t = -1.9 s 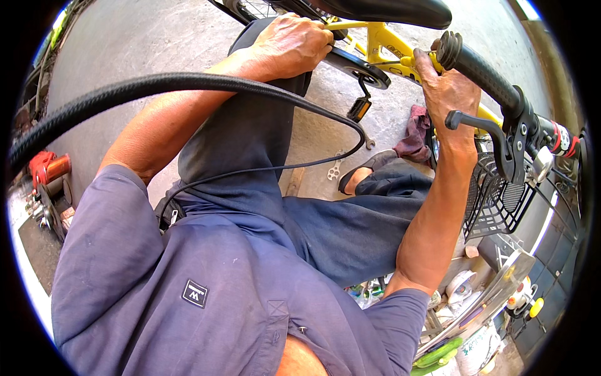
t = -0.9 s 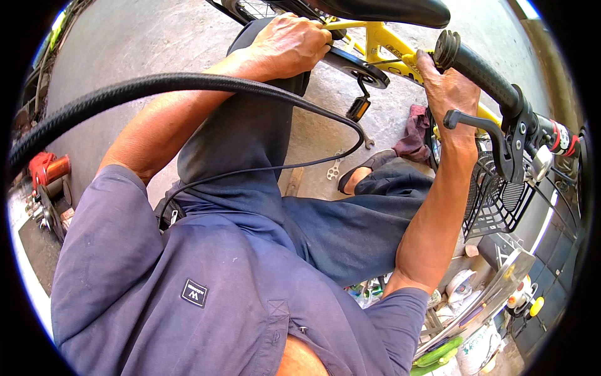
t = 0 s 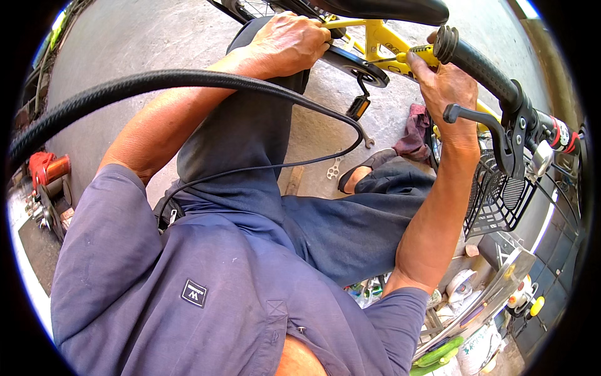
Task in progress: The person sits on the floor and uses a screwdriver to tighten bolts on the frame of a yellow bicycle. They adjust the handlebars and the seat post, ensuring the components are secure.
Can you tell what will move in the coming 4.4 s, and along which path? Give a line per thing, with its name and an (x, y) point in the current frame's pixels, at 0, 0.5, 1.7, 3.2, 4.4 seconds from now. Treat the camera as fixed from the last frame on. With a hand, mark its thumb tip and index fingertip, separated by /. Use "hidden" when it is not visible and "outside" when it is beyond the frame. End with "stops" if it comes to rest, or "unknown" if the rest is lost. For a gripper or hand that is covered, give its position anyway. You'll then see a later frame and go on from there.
right hand: (407, 56)/(425, 63) (413, 54)/(431, 52) (428, 59)/(449, 55) (415, 49)/(430, 49) (427, 35)/(445, 53)

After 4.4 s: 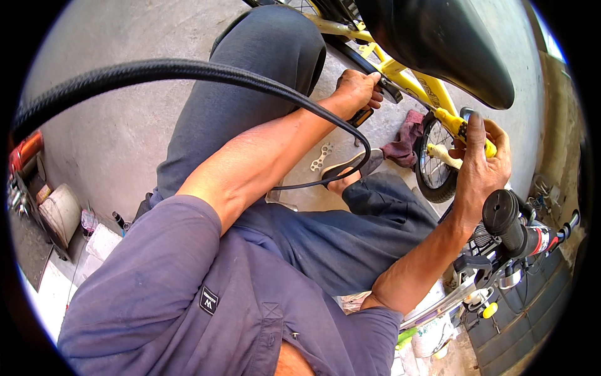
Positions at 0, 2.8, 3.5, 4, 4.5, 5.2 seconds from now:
left hand: (378, 74)/(379, 90) outside outside unknown
right hand: (476, 111)/(479, 120) (466, 114)/(477, 113) (469, 116)/(479, 114) (469, 114)/(477, 112) (461, 112)/(476, 107) (466, 120)/(475, 119)

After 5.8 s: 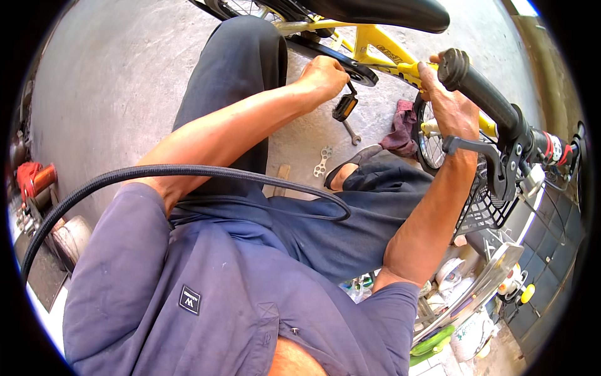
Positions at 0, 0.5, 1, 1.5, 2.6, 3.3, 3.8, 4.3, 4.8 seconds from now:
yellow-handled screwdriver: (412, 70) (413, 66) (404, 64) (400, 60) (401, 53) (397, 52) (394, 55) (396, 52) (401, 54)
left hand: (350, 78)/(345, 76) (338, 81)/(339, 62) (334, 83)/(336, 66) (333, 85)/(335, 72) (333, 87)/(332, 79) stops
right hand: (421, 64)/(438, 60) (424, 57)/(444, 54) (405, 65)/(428, 57) (406, 51)/(431, 44) (391, 50)/(410, 38) (393, 53)/(410, 41) (401, 53)/(414, 27) (397, 47)/(416, 37) (411, 54)/(422, 32)

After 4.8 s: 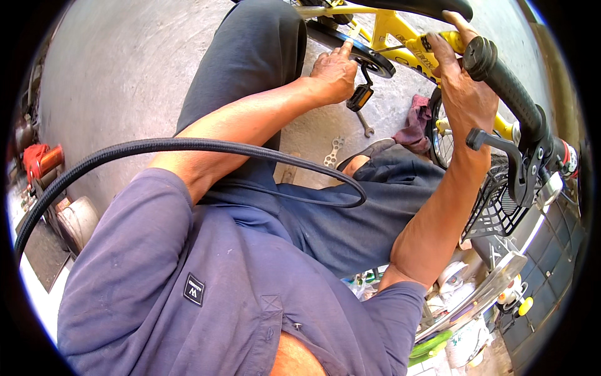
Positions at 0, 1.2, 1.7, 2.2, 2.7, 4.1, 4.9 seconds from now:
right hand: (430, 44)/(443, 22) (432, 53)/(442, 28) (425, 46)/(437, 28) (428, 45)/(434, 20) (421, 39)/(427, 16) (419, 44)/(431, 19) (422, 41)/(443, 32)

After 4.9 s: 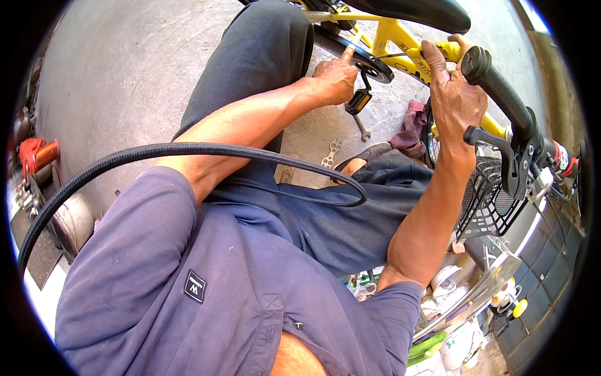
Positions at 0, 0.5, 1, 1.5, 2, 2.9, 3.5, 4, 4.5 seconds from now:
yellow-handled screwdriver: (420, 53) (418, 48) (419, 44) (423, 48) (418, 47) (419, 47) (421, 55) (422, 39) (416, 57)
right hand: (423, 49)/(443, 40) (417, 42)/(439, 34) (421, 43)/(437, 38) (436, 50)/(437, 27) (418, 38)/(433, 26) (414, 43)/(433, 32) (426, 60)/(431, 39) (422, 49)/(426, 28) (432, 54)/(437, 34)

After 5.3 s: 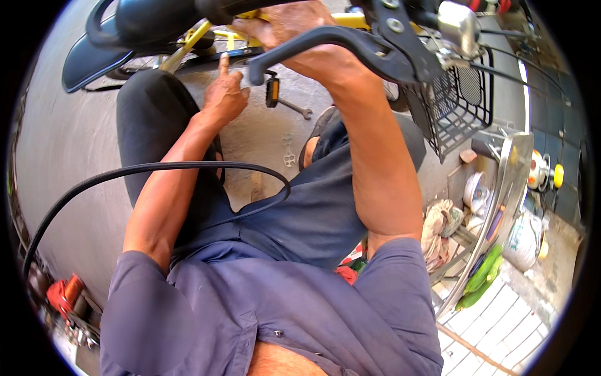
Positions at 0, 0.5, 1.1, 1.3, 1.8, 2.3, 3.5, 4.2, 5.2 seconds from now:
yellow-handled screwdriver: (232, 15) (228, 6) hidden hidden hidden (198, 18) (222, 12) hidden (371, 69)
left hand: (245, 90)/(239, 79) (240, 90)/(235, 77) (236, 86)/(237, 67) (236, 86)/(236, 66) (236, 86)/(236, 68) (236, 87)/(233, 72) (241, 91)/(235, 78) (242, 94)/(243, 77) (256, 87)/(250, 73)
right hand: (248, 31)/(241, 8) (229, 22)/(231, 13) (227, 9)/outside (218, 13)/(223, 7) (211, 37)/(208, 21) (200, 43)/(209, 31) (235, 23)/(232, 13) (217, 35)/(233, 14) (358, 79)/(371, 67)

